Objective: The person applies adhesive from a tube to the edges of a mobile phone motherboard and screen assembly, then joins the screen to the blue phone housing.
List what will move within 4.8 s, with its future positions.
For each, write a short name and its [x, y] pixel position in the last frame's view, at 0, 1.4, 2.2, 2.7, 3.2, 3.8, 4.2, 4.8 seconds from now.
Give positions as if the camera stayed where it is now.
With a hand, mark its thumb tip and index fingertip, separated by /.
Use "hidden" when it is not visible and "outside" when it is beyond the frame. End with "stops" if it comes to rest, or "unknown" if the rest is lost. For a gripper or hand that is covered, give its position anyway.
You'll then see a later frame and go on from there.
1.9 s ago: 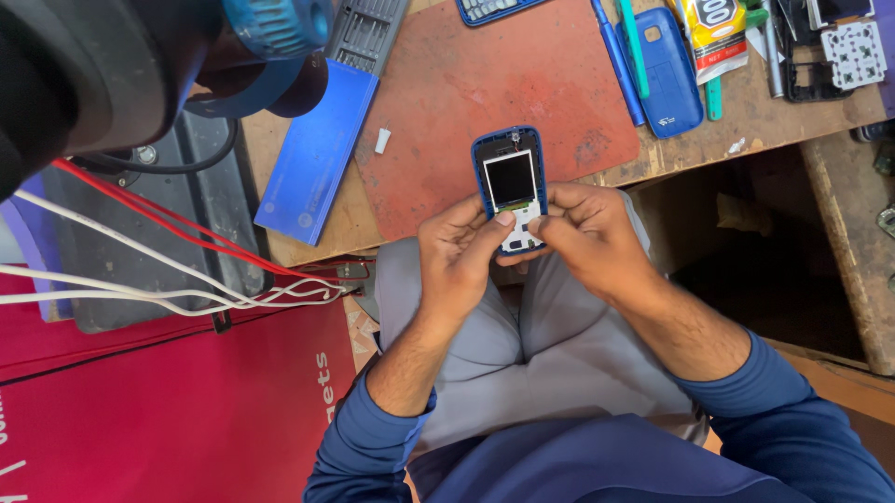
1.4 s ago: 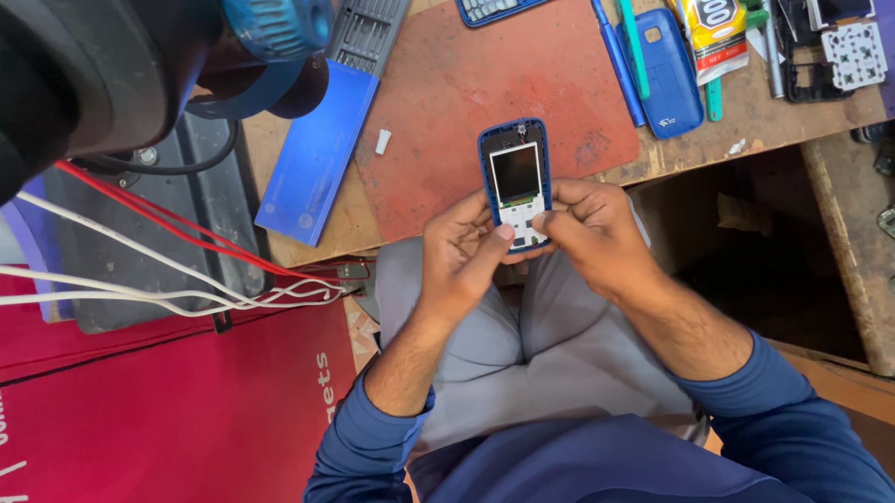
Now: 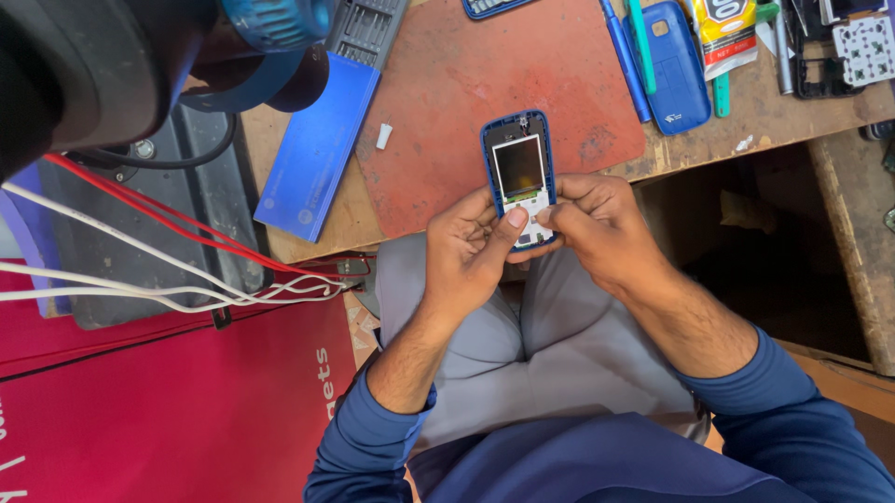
open blue phone with screen and motherboard: [522, 180] [502, 175] [504, 177] [507, 180] [518, 181] [517, 204] [512, 196] [512, 182]
left hand: [519, 213]/[528, 190] [509, 211]/[514, 183] [510, 216]/[513, 188] [513, 216]/[517, 191] [528, 227]/[527, 197] [524, 233]/[524, 203] stops
right hand: [544, 211]/[520, 205] [529, 216]/[541, 164] [532, 218]/[541, 176] [538, 215]/[544, 191] [551, 201]/[562, 196] [549, 213]/[559, 220] [540, 217]/[561, 194] [556, 211]/[562, 200]

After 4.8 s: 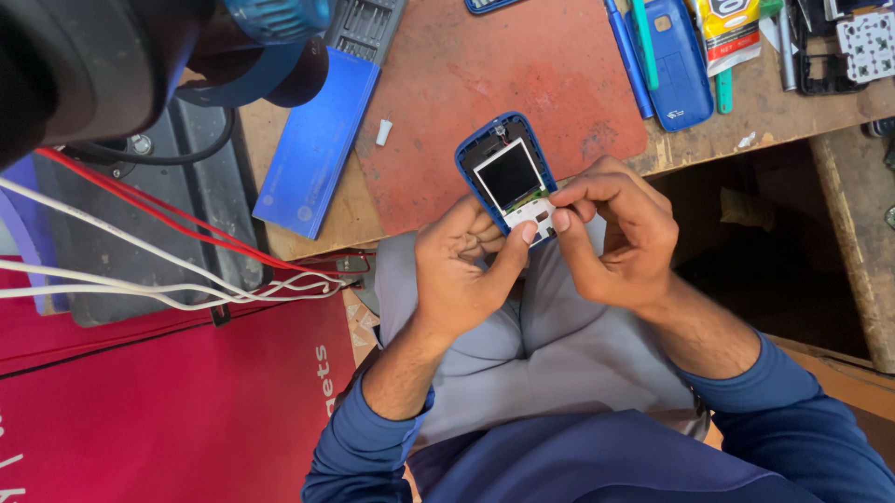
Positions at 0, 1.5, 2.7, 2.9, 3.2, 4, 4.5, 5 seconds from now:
open blue phone with screen and motherboard: [513, 179] [505, 179] [531, 191] [535, 193] [528, 189] [520, 184] [520, 184] [505, 194]
left hand: [526, 230]/[524, 203] [523, 230]/[517, 193] [538, 233]/[542, 203] [538, 236]/[545, 207] [532, 230]/[538, 197] [528, 224]/[530, 200] [529, 225]/[522, 199] [522, 221]/[513, 191]
right hand: [558, 209]/[564, 197] [570, 217]/[559, 176] [560, 213]/[556, 203] [561, 213]/[563, 209] [557, 210]/[561, 206] [551, 220]/[540, 197] [546, 220]/[541, 201] [535, 221]/[528, 201]

